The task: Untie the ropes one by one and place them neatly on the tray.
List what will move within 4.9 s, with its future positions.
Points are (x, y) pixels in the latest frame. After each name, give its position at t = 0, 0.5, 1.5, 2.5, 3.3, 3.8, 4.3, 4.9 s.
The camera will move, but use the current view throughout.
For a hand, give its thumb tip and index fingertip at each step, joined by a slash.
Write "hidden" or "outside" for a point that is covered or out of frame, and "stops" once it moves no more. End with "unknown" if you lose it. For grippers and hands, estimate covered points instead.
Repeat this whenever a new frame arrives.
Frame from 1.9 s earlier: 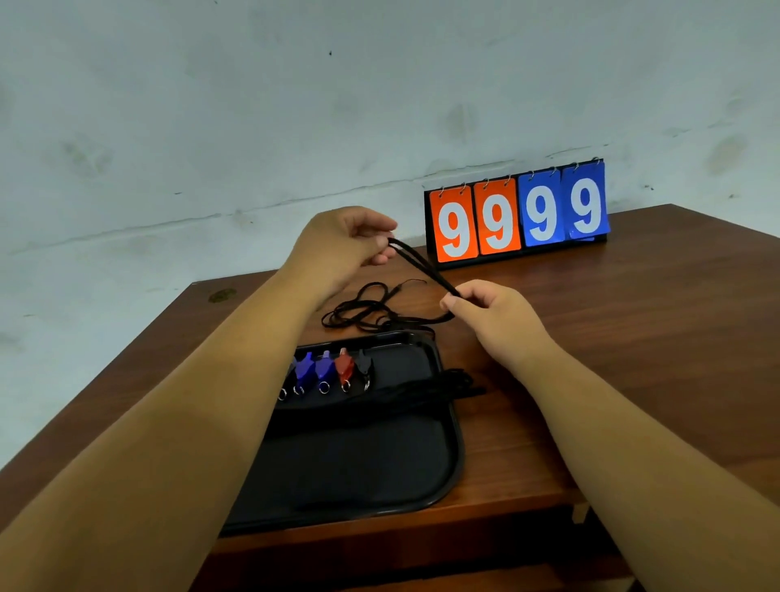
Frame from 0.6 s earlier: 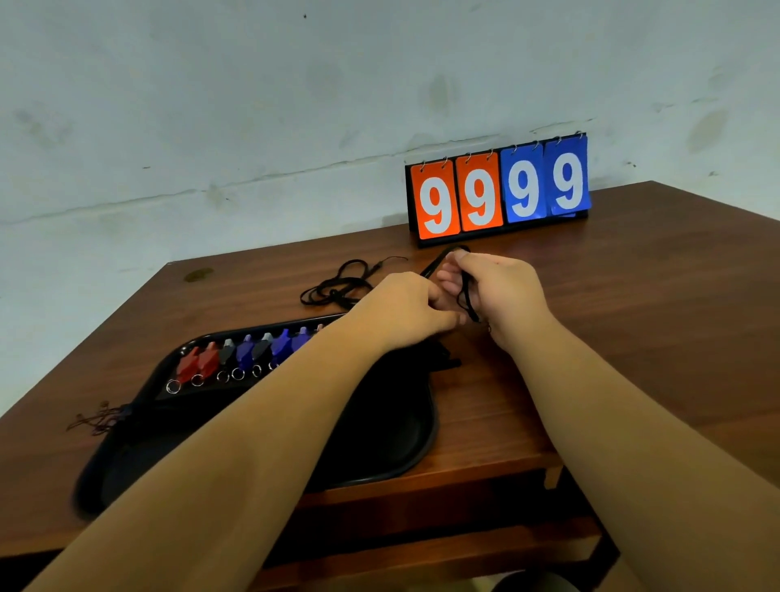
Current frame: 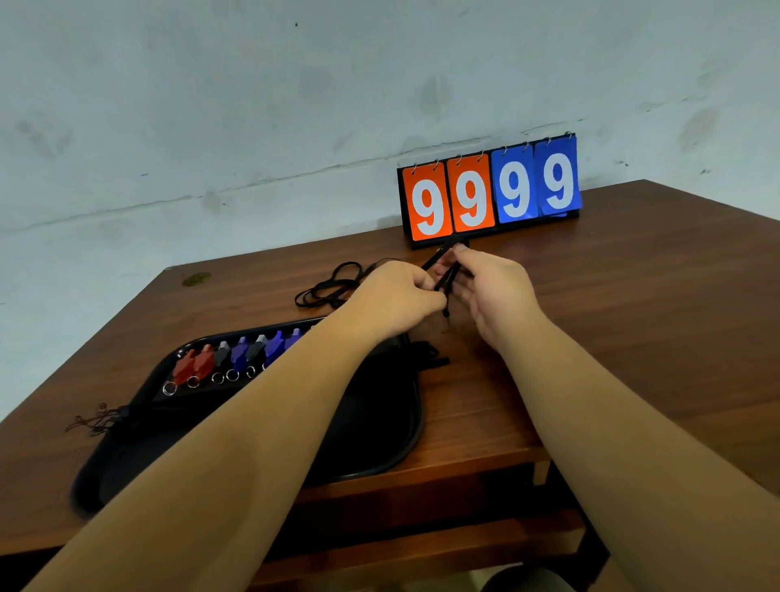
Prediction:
black lanyard rope: (452, 261) (430, 285) (294, 218) (260, 347) (274, 376) (278, 381) hidden hidden
left hand: (442, 297)/(435, 309) (343, 264)/(359, 260) (176, 204)/(185, 190) (95, 376)/(101, 373) (124, 399)/(130, 398) (97, 389)/(121, 393) (127, 351)/(154, 347) (332, 285)/(344, 291)
right hand: (454, 253)/(448, 255) (467, 271)/(473, 271) (329, 215)/(317, 249) (389, 323)/(384, 321) (399, 332)/(393, 343) (422, 309)/(408, 336) (428, 277)/(418, 296) (440, 273)/(427, 283)

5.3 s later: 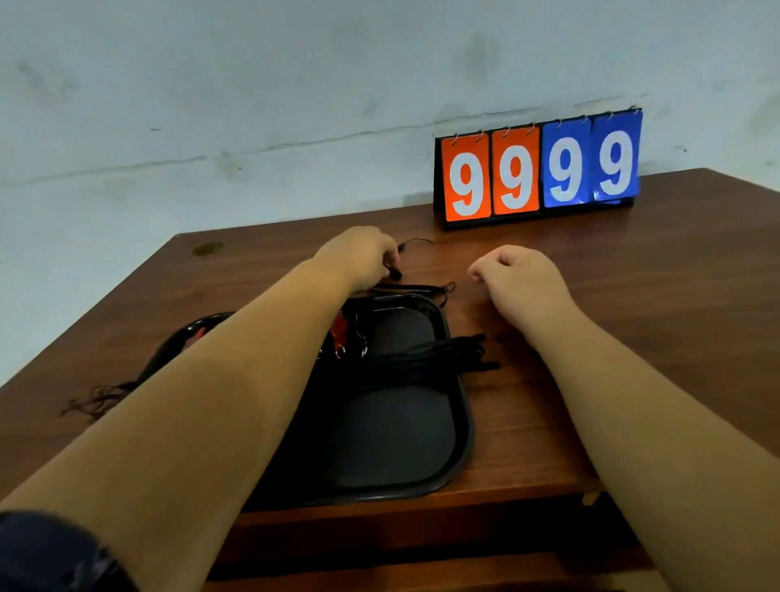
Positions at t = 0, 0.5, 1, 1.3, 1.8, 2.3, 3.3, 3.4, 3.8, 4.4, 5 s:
black lanyard rope: (395, 266) (453, 248) (440, 246) (402, 246) (337, 265) (288, 286) (305, 364) (304, 365) (304, 369) hidden hidden
left hand: (384, 271)/(395, 269) (455, 245)/(460, 244) (415, 246)/(420, 252) (344, 239)/(355, 243) (181, 278)/(200, 283) (82, 318)/(84, 306) (116, 380)/(136, 380) (116, 379)/(135, 378) (93, 373)/(126, 374) (67, 356)/(92, 355) (301, 295)/(318, 290)
right hand: (488, 260)/(469, 268) (461, 245)/(456, 242) (512, 240)/(499, 254) (517, 244)/(506, 252) (491, 243)/(483, 264) (460, 258)/(451, 275) (462, 335)/(453, 341) (458, 336)/(447, 335) (472, 324)/(454, 332) (483, 311)/(473, 315) (492, 282)/(464, 273)

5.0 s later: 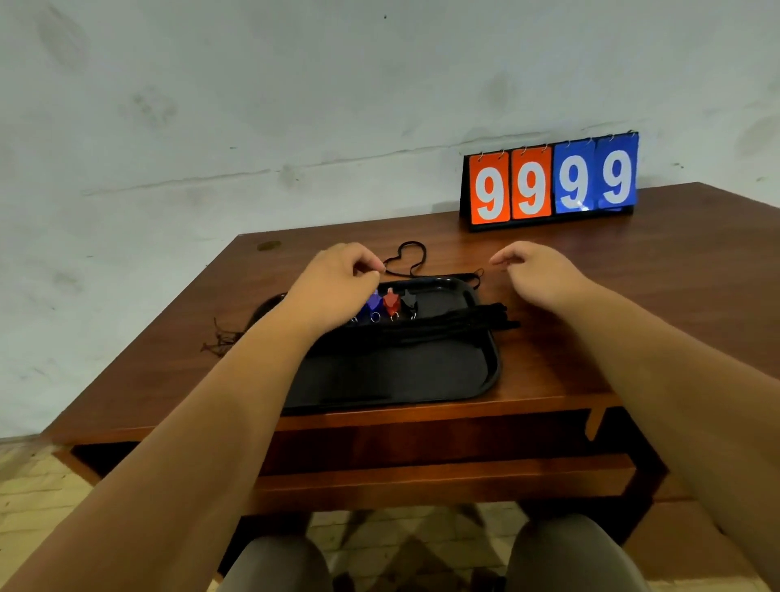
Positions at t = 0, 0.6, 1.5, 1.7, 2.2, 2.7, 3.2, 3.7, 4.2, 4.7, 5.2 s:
black lanyard rope: (408, 262) (468, 282) (467, 272) (490, 278) (474, 220) (413, 155) (363, 231) (362, 301) (362, 329) (363, 328) hidden
left hand: (373, 268)/(384, 266) (488, 261)/(476, 262) (509, 209)/(514, 202) (505, 207)/(510, 198) (381, 190)/(384, 186) (262, 140)/(268, 134) (217, 236)/(217, 227) (230, 314)/(228, 306) (234, 335)/(233, 326) (200, 335)/(207, 323) (199, 322)/(209, 320)
right hand: (513, 266)/(491, 259) (530, 264)/(508, 260) (497, 240)/(496, 225) (516, 228)/(499, 232) (519, 224)/(497, 237) (509, 151)/(491, 174) (487, 214)/(491, 234) (483, 283)/(487, 288) (478, 308)/(479, 311) (505, 277)/(500, 288) (515, 275)/(505, 287)

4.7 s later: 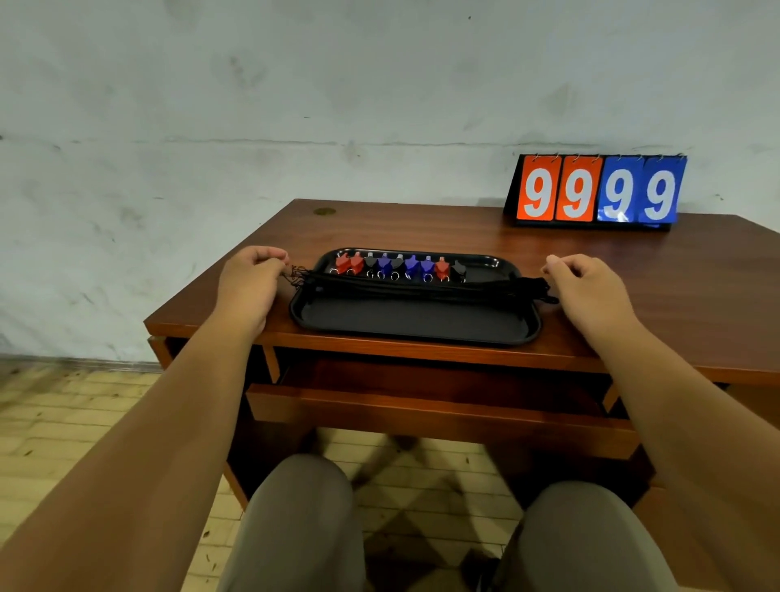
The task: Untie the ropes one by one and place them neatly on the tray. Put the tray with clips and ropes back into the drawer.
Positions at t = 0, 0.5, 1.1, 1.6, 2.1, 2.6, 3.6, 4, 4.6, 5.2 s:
black tray with clips and ropes: (416, 295) (416, 295) (416, 295) (416, 295) (416, 295) (416, 295) (415, 310) (411, 340) (397, 432) (388, 472)
wooden sliding drawer: (442, 416) (442, 416) (442, 416) (443, 449) (439, 502) (436, 531) stops
left hand: (281, 264)/(288, 254) (287, 250)/(292, 251) (313, 388)/(326, 368) (344, 454)/(343, 413) (321, 492)/(330, 459) (287, 383)/(308, 384) (286, 327)/(297, 328) (260, 365)/(268, 351) (188, 470)/(210, 454) (187, 509)/(207, 487)
right hand: (555, 254)/(546, 266) (565, 253)/(552, 265) (495, 416)/(484, 391) (485, 462)/(485, 426) (498, 484)/(484, 483) (525, 385)/(503, 391) (545, 344)/(561, 363) (551, 382)/(558, 366) (584, 493)/(568, 478) (570, 542)/(546, 517)

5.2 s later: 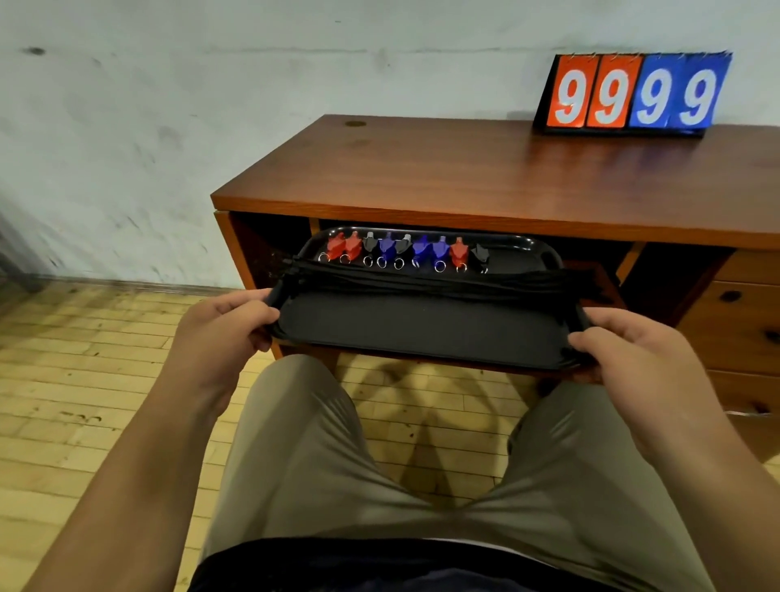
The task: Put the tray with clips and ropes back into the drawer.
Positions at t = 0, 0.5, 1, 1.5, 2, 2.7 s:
black tray with clips and ropes: (427, 295) (434, 286) (438, 267) (443, 275) (444, 262) hidden
wooden sliding drawer: (457, 365) (457, 365) (457, 365) (457, 365) (469, 312) (468, 275)
left hand: (269, 314)/(283, 299) (299, 287)/(303, 272) (333, 274)/(324, 272) (318, 265)/(318, 255) (359, 314)/(373, 273) (375, 311)/(378, 244)
right hand: (574, 333)/(557, 314) (563, 314)/(565, 298) (556, 286)/(559, 279) (540, 280)/(554, 267) (518, 311)/(503, 289) (477, 315)/(505, 255)

